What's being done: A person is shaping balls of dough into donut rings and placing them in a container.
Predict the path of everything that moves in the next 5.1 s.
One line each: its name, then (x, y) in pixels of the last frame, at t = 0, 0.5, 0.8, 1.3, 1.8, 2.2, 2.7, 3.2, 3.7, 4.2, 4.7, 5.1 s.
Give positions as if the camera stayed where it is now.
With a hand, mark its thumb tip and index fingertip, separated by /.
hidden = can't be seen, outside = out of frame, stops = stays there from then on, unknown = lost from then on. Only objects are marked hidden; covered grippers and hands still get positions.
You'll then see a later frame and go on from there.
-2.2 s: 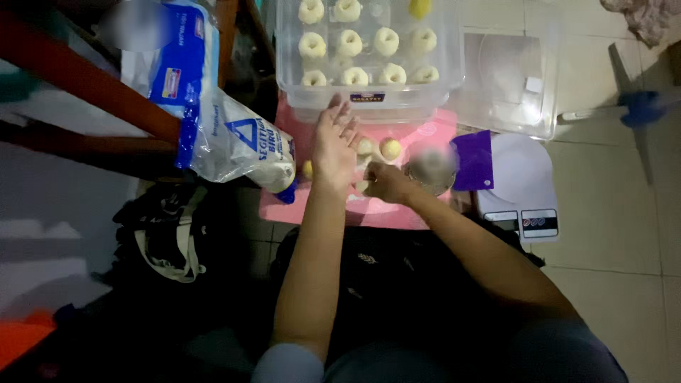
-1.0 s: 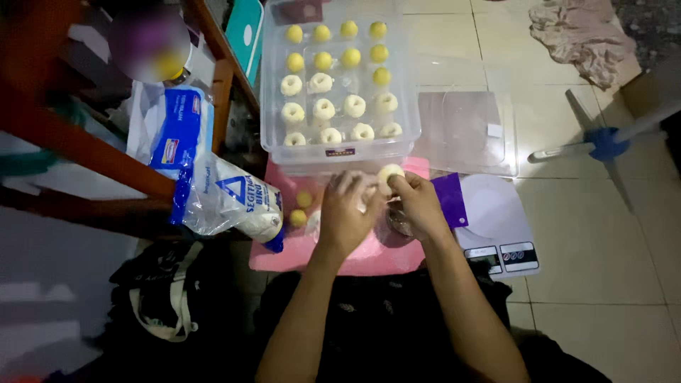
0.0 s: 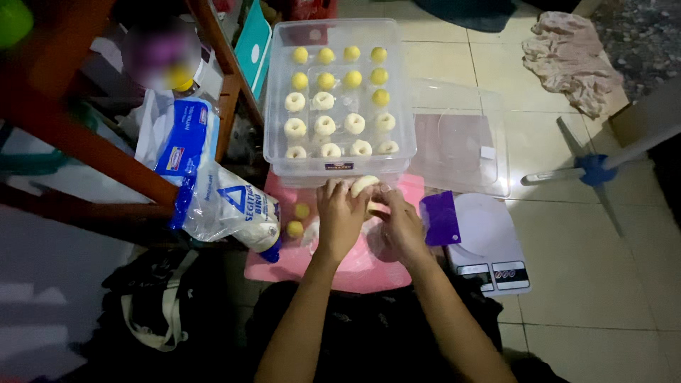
dough ball shaped into a ring: (365, 186) (355, 186) (360, 191) (364, 198) (363, 198) (363, 199) (375, 201) (375, 192) (360, 91) (351, 98) stops
dough ball shaped into a ring: (381, 98) (381, 98) (381, 98) (381, 98) (381, 98) (381, 98) (381, 98) (381, 98) (379, 97) (376, 95) (373, 94) (352, 226)
left hand: (369, 188)/(352, 194) (356, 175)/(350, 182) (333, 163)/(344, 171) (342, 169)/(343, 176) (333, 172)/(359, 174) (339, 170)/(359, 174) (335, 169)/(359, 182) (342, 171)/(360, 177) (332, 168)/(340, 169) (337, 163)/(344, 168) (299, 169)/(300, 162) (299, 164)/(306, 165)
right hand: (384, 184)/(371, 190) (374, 190)/(365, 206) (399, 171)/(364, 205) (406, 173)/(369, 204) (410, 171)/(365, 199) (402, 182)/(384, 227) (382, 192)/(382, 212) (378, 190)/(382, 184) (359, 84)/(365, 83) (372, 79)/(370, 84) (368, 98)/(370, 95) (346, 237)/(347, 233)

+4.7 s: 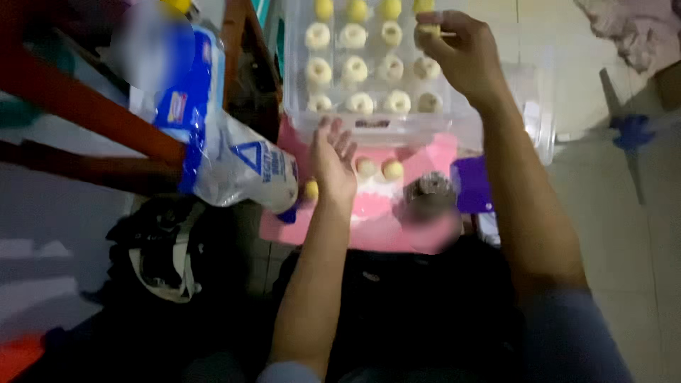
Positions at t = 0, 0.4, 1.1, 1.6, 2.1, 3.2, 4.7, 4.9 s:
dough ball shaped into a ring: (429, 32) (382, 192) (375, 186) (373, 185) (369, 182) (365, 184) (370, 204) (370, 204)
small round metal dough press: (431, 186) (431, 186) (431, 186) (431, 186) (431, 186) (431, 186) (392, 186) (372, 199)
left hand: (328, 125)/(327, 116) (327, 119)/(332, 119) (334, 121)/(333, 114) (336, 123)/(336, 115) (337, 124)/(337, 114) (342, 124)/(343, 115) (349, 126)/(351, 115) (346, 126)/(349, 115)
right hand: (420, 38)/(422, 33) (375, 203)/(376, 199) (371, 198)/(379, 189) (380, 201)/(383, 196) (367, 189)/(369, 181) (362, 197)/(361, 191) (395, 200)/(395, 176) (370, 211)/(364, 193)

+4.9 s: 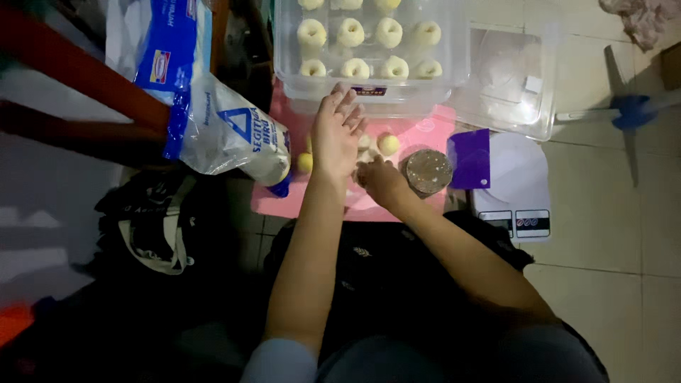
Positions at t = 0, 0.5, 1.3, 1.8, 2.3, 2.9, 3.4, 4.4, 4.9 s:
dough ball shaped into a ring: (364, 179) (364, 179) (364, 179) (364, 179) (364, 179) (364, 179) (364, 179) (363, 179) (390, 148)
small round metal dough press: (366, 173) (365, 175) (366, 170) (366, 173) (365, 170) (371, 166) (366, 171) (435, 170) (435, 170)
left hand: (339, 95)/(343, 84) (341, 94)/(346, 84) (336, 95)/(339, 82) (330, 96)/(335, 85) (339, 94)/(341, 84) (340, 96)/(343, 84) (341, 95)/(346, 82) (339, 97)/(342, 86) (397, 150)/(383, 128)
right hand: (364, 187)/(359, 169) (368, 185)/(366, 174) (373, 180)/(365, 166) (370, 184)/(363, 171) (364, 179)/(365, 165) (366, 185)/(375, 162) (370, 182)/(358, 165) (367, 178)/(367, 172) (389, 161)/(395, 149)

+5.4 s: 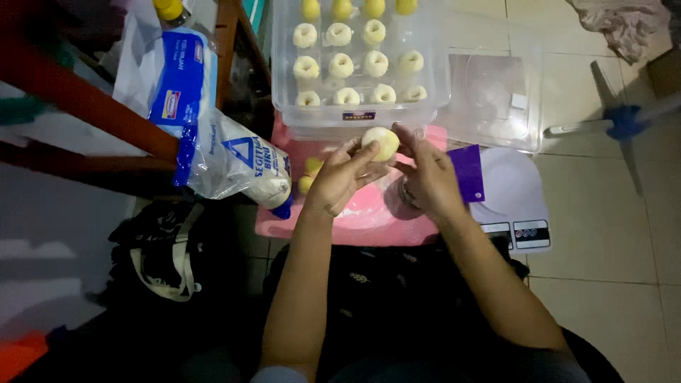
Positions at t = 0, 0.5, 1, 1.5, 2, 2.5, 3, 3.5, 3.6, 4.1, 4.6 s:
dough ball shaped into a ring: (380, 144) (382, 148) (381, 146) (374, 144) (382, 155) (382, 146) (392, 150) (400, 135) (397, 134) (393, 140) (376, 140)
left hand: (379, 142)/(381, 140) (387, 145)/(382, 143) (385, 142)/(379, 139) (378, 142)/(371, 139) (395, 157)/(389, 149) (382, 140)/(380, 141) (386, 141)/(384, 141) (401, 150)/(390, 142) (400, 153)/(386, 141) (403, 151)/(381, 144) (389, 147)/(365, 149)
right hand: (414, 134)/(396, 127) (396, 135)/(383, 139) (414, 138)/(400, 122) (414, 141)/(392, 121) (391, 144)/(390, 143) (386, 152)/(387, 155) (388, 151)/(396, 158) (396, 136)/(396, 144) (405, 136)/(391, 142) (412, 137)/(394, 138) (394, 145)/(387, 145)

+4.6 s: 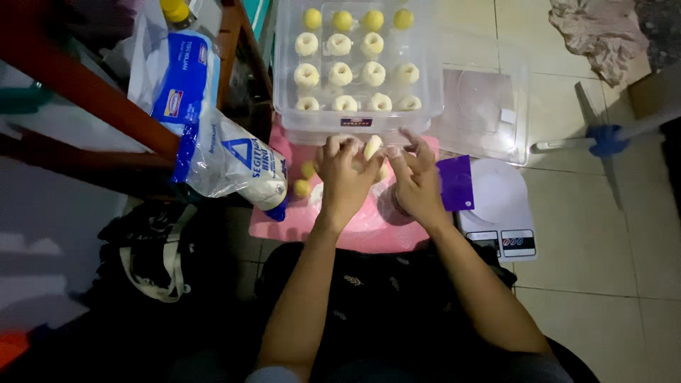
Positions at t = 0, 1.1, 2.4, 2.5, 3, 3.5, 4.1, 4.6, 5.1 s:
dough ball shaped into a ring: (372, 147) (375, 169) (395, 147) (406, 109) (381, 16) (401, 44) stops
clear plastic container of dough: (358, 50) (358, 50) (358, 50) (358, 50) (358, 50) (358, 50) (358, 50) (350, 40) (335, 69)
left hand: (386, 154)/(362, 155) (355, 136)/(353, 141) (340, 118)/(367, 140) (340, 119)/(369, 140) (355, 122)/(372, 128) (356, 126)/(360, 135) (362, 106)/(353, 117) (345, 104)/(347, 113) (273, 115)/(278, 126)
right hand: (390, 152)/(383, 152) (430, 151)/(372, 181) (385, 163)/(395, 151) (403, 131)/(415, 124) (391, 38)/(394, 29) (415, 29)/(419, 26) (441, 138)/(436, 145) (465, 125)/(457, 121) (476, 123)/(467, 120)

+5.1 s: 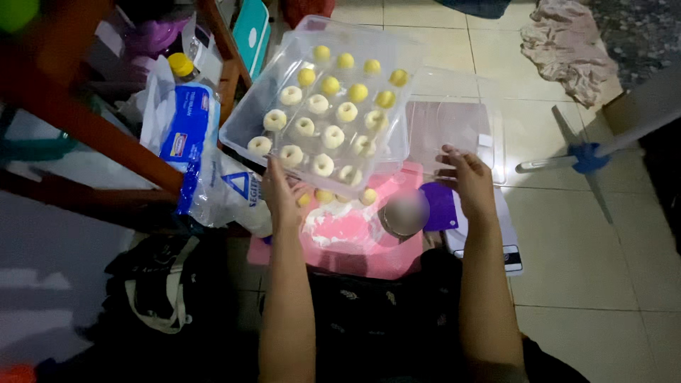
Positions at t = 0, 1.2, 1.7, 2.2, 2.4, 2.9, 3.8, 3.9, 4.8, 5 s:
yellow dough ball: (385, 99) (385, 99) (385, 99) (385, 99) (385, 99) (385, 99) (297, 107) (296, 100) (324, 241) (327, 228)
clear plastic container of dough: (326, 111) (359, 125) (350, 109) (339, 97) (335, 93) (332, 89) (315, 100) stops
left hand: (271, 153)/(276, 162) (279, 135)/(288, 142) (318, 164)/(303, 154) (301, 148)/(293, 147) (294, 144)/(288, 144) (285, 144)/(278, 145) (248, 147)/(242, 140) (238, 148)/(231, 142) (251, 146)/(245, 134) (252, 148)/(249, 133)
right hand: (453, 152)/(445, 149) (435, 155)/(417, 165) (348, 168)/(361, 185) (384, 157)/(386, 144) (380, 146)/(383, 139) (367, 145)/(365, 141) (300, 110)/(291, 112) (302, 99)/(288, 102) (320, 248)/(321, 230) (328, 233)/(325, 219)

